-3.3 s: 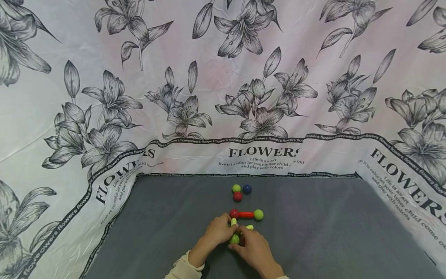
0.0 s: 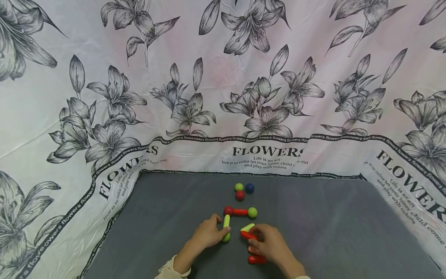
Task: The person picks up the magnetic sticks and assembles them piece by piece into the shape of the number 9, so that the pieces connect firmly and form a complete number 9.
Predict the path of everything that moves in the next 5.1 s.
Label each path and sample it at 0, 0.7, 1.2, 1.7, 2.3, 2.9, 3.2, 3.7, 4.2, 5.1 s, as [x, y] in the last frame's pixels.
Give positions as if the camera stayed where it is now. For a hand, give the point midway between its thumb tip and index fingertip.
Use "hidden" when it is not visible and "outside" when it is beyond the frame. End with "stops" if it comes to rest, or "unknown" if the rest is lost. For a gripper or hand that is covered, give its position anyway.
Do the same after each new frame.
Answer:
red magnetic stick: [249, 236] [243, 237] [241, 236] [239, 234] [237, 234] [238, 234] [238, 235] [238, 238] stops
right hand: [252, 237] [245, 238] stops

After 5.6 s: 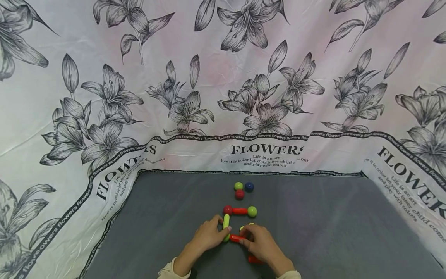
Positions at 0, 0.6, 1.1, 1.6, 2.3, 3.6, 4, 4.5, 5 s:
right hand: [241, 238] [246, 230] [249, 228] [249, 230] [252, 225] [257, 222] [256, 221] stops

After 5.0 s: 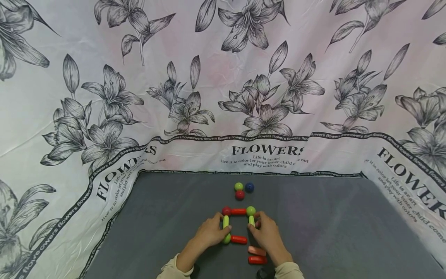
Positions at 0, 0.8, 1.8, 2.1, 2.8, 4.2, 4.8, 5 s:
blue magnetic ball: [249, 188] [249, 188] [249, 188] [249, 188] [249, 186] [258, 220] [251, 238] hidden
left hand: [231, 222] [231, 222] [231, 222] [231, 222] [230, 221] [244, 242] [245, 239] [244, 238]
right hand: [254, 220] [258, 214] [260, 191] [261, 190] [250, 189] [255, 220] [247, 237] [247, 228]

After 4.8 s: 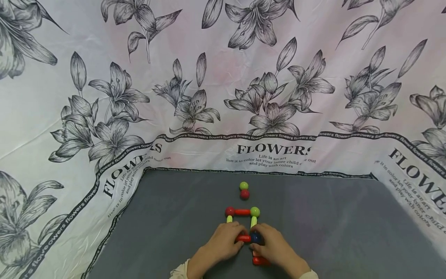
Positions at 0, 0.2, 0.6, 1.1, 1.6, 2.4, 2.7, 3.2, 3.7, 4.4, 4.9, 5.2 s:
right hand: [252, 238] [252, 229] [251, 228] [251, 227] [252, 228] [266, 238] [265, 246] [264, 248] [261, 251] stops

